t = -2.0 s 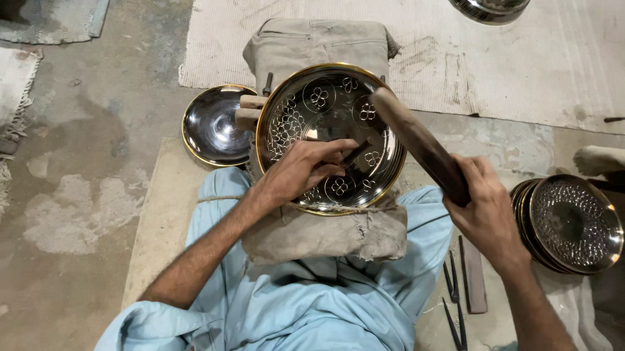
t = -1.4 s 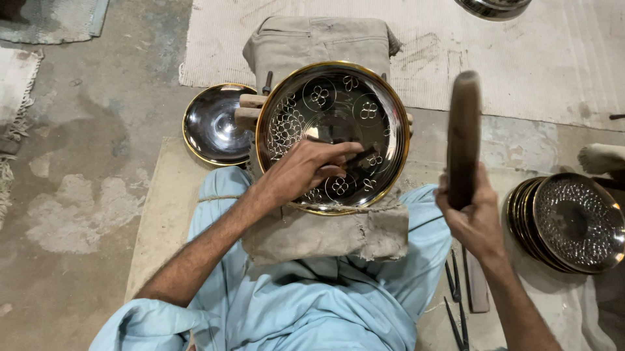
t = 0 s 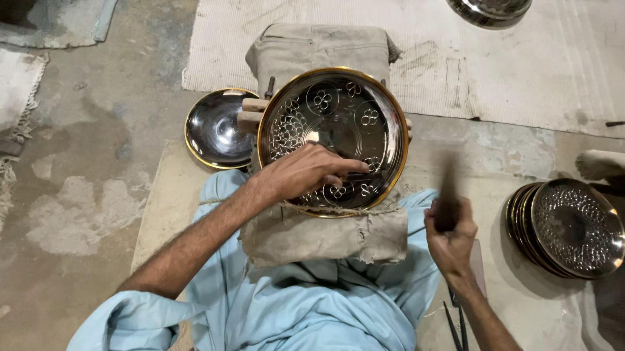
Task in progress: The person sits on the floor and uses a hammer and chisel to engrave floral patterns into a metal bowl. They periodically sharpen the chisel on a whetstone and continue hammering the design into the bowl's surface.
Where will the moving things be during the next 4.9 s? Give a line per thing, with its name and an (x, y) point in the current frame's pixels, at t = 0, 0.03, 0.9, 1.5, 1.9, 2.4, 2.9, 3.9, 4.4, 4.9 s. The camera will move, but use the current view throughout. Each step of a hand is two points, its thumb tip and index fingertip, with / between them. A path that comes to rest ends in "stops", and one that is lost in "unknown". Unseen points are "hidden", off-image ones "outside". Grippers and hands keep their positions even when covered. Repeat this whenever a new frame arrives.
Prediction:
wooden mallet stick: (447, 193) (467, 190) (444, 176) (427, 174) (419, 153) (425, 122) (414, 104) (406, 100) (402, 90) (420, 98)
small dark metal chisel: (359, 175) (360, 176) (346, 150) (351, 158) (338, 148) (317, 142) (303, 140) (305, 143) (313, 141) (319, 139)
left hand: (341, 184)/(368, 163) (341, 184)/(368, 164) (336, 169)/(352, 138) (333, 174)/(359, 147) (328, 166)/(341, 133) (316, 160)/(313, 125) (313, 154)/(298, 128) (318, 155)/(302, 132) (322, 155)/(307, 126) (322, 158)/(317, 129)
right hand: (429, 214)/(439, 195) (427, 213)/(437, 196) (432, 210)/(448, 184) (441, 195)/(451, 168) (442, 179)/(441, 141) (439, 144)/(420, 101) (419, 116)/(387, 77) (424, 118)/(395, 79) (436, 125)/(413, 91) (444, 143)/(427, 98)

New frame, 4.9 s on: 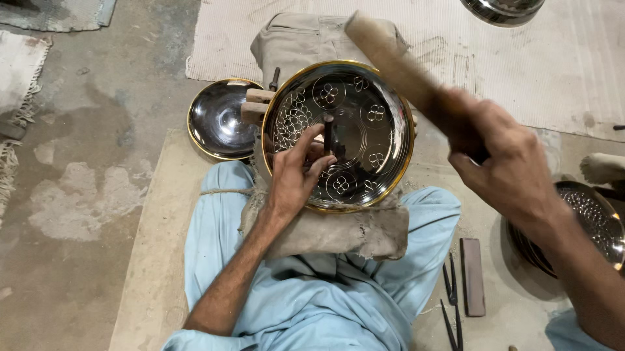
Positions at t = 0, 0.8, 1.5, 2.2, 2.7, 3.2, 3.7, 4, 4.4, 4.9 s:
wooden mallet stick: (435, 99) (430, 180) (416, 170) (434, 139) (429, 130) (425, 136) (426, 163) (452, 151) (420, 166) (416, 169)
small dark metal chisel: (328, 137) (360, 169) (353, 157) (330, 150) (315, 151) (348, 151) (357, 160) stops
left hand: (330, 157)/(326, 127) (341, 181)/(367, 160) (337, 177)/(357, 148) (327, 168)/(330, 137) (326, 168)/(314, 146) (344, 171)/(350, 135) (345, 178)/(362, 143) (343, 179)/(362, 143) (344, 179)/(361, 144) (341, 182)/(360, 149)
right hand: (457, 147)/(443, 100) (436, 212)/(454, 182) (439, 193)/(447, 163) (447, 158)/(430, 113) (435, 138)/(402, 107) (446, 172)/(450, 129) (452, 189)/(456, 163) (446, 184)/(453, 165) (444, 194)/(444, 170) (440, 199)/(441, 174)

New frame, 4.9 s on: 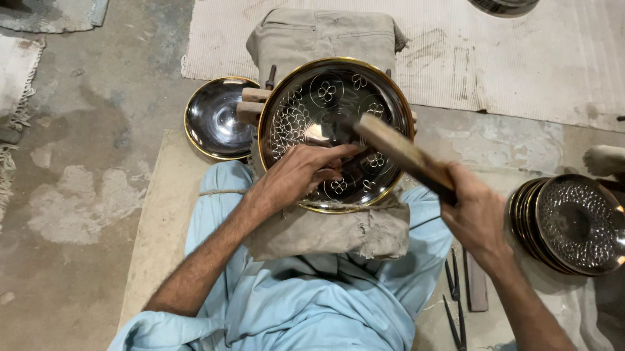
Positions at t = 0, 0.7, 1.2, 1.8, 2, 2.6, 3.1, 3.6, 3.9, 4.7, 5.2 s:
wooden mallet stick: (415, 162) (430, 189) (446, 159) (451, 136) (435, 134) (420, 115) (427, 138) (427, 157) (428, 148) (455, 154) (461, 170)
small dark metal chisel: (352, 159) (356, 169) (345, 159) (345, 155) (340, 149) (317, 149) (336, 150) (339, 155) (340, 150) (347, 161) (350, 171)
left hand: (339, 177)/(356, 144) (338, 178)/(365, 158) (334, 180)/(353, 150) (331, 175)/(344, 142) (327, 173)/(333, 140) (322, 173)/(313, 140) (331, 174)/(333, 138) (331, 175)/(340, 140) (333, 174)/(340, 139) (335, 181)/(351, 146) (331, 187)/(357, 159)
right hand: (439, 192)/(440, 167) (431, 199)/(436, 185) (438, 196)/(460, 168) (442, 182)/(448, 143) (444, 171)/(445, 132) (442, 148)/(423, 101) (446, 172)/(440, 124) (455, 185)/(454, 138) (451, 176)/(448, 134) (443, 195)/(450, 153) (437, 203)/(451, 171)

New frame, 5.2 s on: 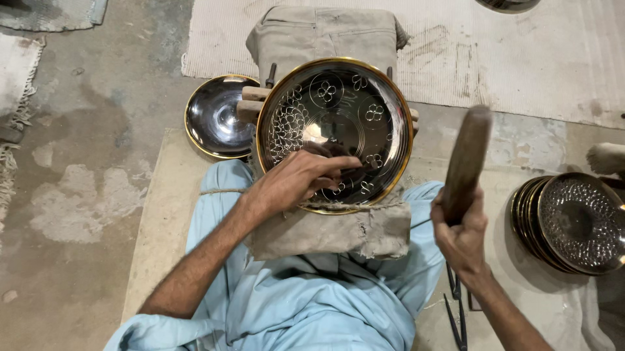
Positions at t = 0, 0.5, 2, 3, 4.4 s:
wooden mallet stick: (464, 170) (447, 195) (417, 107) (422, 131) (449, 163)
small dark metal chisel: (352, 171) (352, 174) (306, 156) (323, 153) (342, 163)
left hand: (332, 187)/(359, 159) (325, 183)/(357, 161) (314, 175)/(304, 148) (324, 174)/(327, 141) (333, 186)/(349, 154)
right hand: (439, 203)/(454, 171) (431, 205)/(442, 183) (438, 140)/(411, 94) (443, 164)/(439, 120) (432, 204)/(442, 169)

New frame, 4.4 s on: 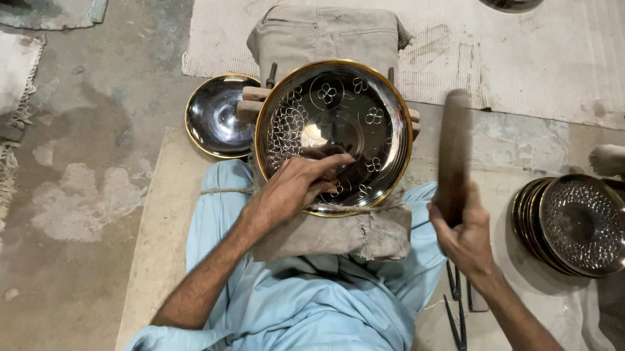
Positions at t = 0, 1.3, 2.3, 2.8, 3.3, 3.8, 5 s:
wooden mallet stick: (452, 164) (414, 161) (425, 141) (419, 138) (442, 151) (441, 151) (423, 153)
small dark metal chisel: (344, 166) (331, 163) (306, 165) (326, 156) (323, 159) stops
left hand: (335, 189)/(350, 156) (327, 187)/(332, 150) (316, 186)/(299, 151) (327, 184)/(321, 148) (325, 184)/(322, 149) (326, 184)/(324, 150) (329, 186)/(329, 150)
right hand: (434, 205)/(445, 170) (440, 187)/(425, 147) (430, 151)/(410, 126) (448, 170)/(429, 124) (456, 172)/(441, 130) (457, 172)/(442, 124) (443, 176)/(435, 132)

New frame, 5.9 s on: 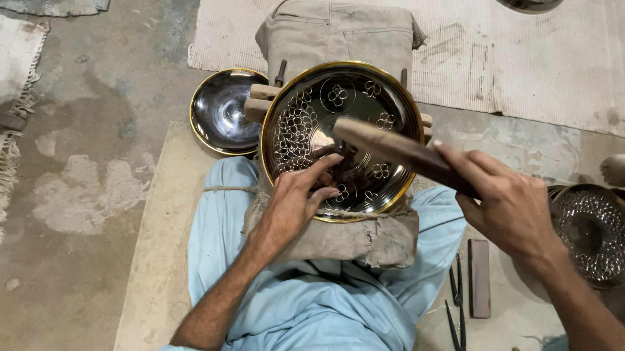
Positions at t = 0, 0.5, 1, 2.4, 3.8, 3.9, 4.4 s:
wooden mallet stick: (428, 163) (428, 175) (435, 200) (378, 247) (430, 136) (433, 134) (439, 125)
small dark metal chisel: (334, 169) (341, 174) (346, 184) (297, 156) (262, 174) (254, 163) (268, 146)
gold-rimmed bowl with floral engraving: (342, 141) (342, 141) (342, 141) (342, 141) (337, 141) (338, 142) (343, 128)
left hand: (337, 193)/(341, 156) (336, 195)/(347, 159) (340, 204)/(357, 171) (307, 187)/(290, 142) (268, 205)/(261, 153) (262, 193)/(245, 146) (279, 170)/(256, 126)
right hand: (451, 193)/(441, 150) (452, 213)/(450, 166) (452, 234)/(459, 193) (394, 256)/(373, 225) (405, 162)/(425, 140) (403, 162)/(424, 140) (407, 153)/(432, 132)

